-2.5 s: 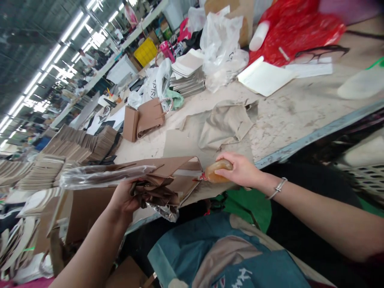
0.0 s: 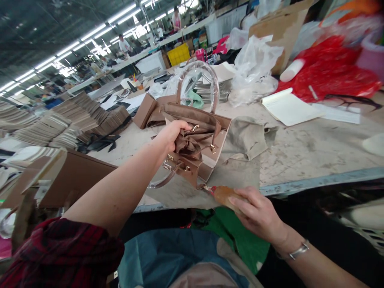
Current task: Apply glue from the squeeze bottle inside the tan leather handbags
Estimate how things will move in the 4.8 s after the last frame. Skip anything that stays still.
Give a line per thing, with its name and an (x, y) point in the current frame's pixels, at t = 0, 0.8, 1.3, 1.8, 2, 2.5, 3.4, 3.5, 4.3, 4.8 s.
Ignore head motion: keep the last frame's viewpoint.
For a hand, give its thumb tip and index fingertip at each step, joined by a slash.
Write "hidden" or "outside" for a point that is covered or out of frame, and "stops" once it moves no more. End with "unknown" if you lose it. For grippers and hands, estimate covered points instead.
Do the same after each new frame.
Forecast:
amber glue squeeze bottle: (228, 197) (233, 195) (234, 190) (234, 190) (237, 180) (235, 186) (241, 178) (244, 175) (245, 178) (247, 171)
right hand: (240, 204)/(229, 201) (242, 205)/(233, 202) (243, 200)/(235, 195) (246, 197)/(238, 192) (248, 193)/(240, 187) (242, 192)/(240, 184) (251, 185)/(248, 178) (253, 184)/(250, 177) (250, 185)/(250, 178) (254, 178)/(256, 171)

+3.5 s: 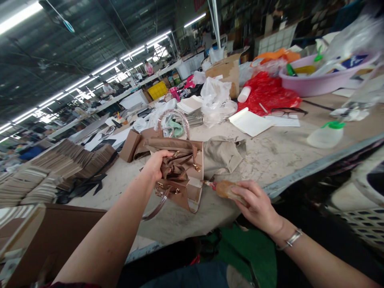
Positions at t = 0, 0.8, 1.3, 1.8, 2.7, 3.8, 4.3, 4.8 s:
tan leather handbag: (178, 171) (178, 171) (178, 171) (178, 172) (175, 172) (169, 182) (167, 190) (143, 217)
amber glue squeeze bottle: (227, 190) (229, 192) (229, 185) (231, 181) (241, 182) (272, 156) stops
left hand: (174, 156)/(176, 154) (172, 156)/(175, 155) (171, 155)/(173, 155) (170, 156)/(174, 156) (165, 154)/(169, 154) (159, 162)/(160, 163) (153, 173)/(156, 174) (144, 194)/(151, 192)
right hand: (236, 197)/(231, 191) (234, 198)/(231, 191) (235, 191)/(234, 185) (238, 188)/(234, 181) (241, 180)/(244, 171) (266, 166)/(283, 160) (185, 185)/(187, 181) (154, 198)/(153, 199)

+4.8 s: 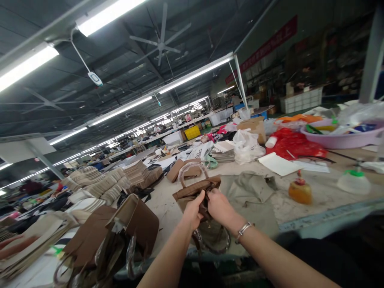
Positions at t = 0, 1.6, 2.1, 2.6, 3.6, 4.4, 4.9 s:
tan leather handbag: (201, 208) (202, 200) (202, 199) (203, 203) (209, 210) (208, 211) (205, 207)
amber glue squeeze bottle: (300, 191) (300, 191) (300, 191) (300, 191) (300, 191) (300, 192) (286, 195)
left hand: (205, 192)/(206, 194) (195, 192)/(195, 192) unknown
right hand: (209, 197)/(206, 200) (217, 199)/(216, 190) (215, 196)/(211, 195) (205, 194)/(205, 189) (210, 201)/(206, 184) (288, 199)/(312, 184) (286, 201)/(284, 186)

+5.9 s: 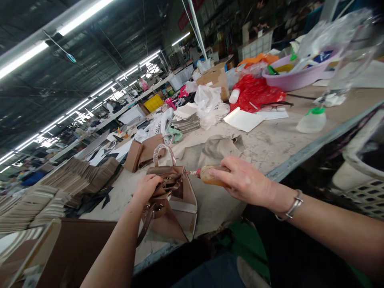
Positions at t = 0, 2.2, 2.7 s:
amber glue squeeze bottle: (214, 175) (215, 196) (214, 201)
right hand: (228, 180)/(212, 176) (228, 198)/(214, 195) (226, 202)/(211, 198)

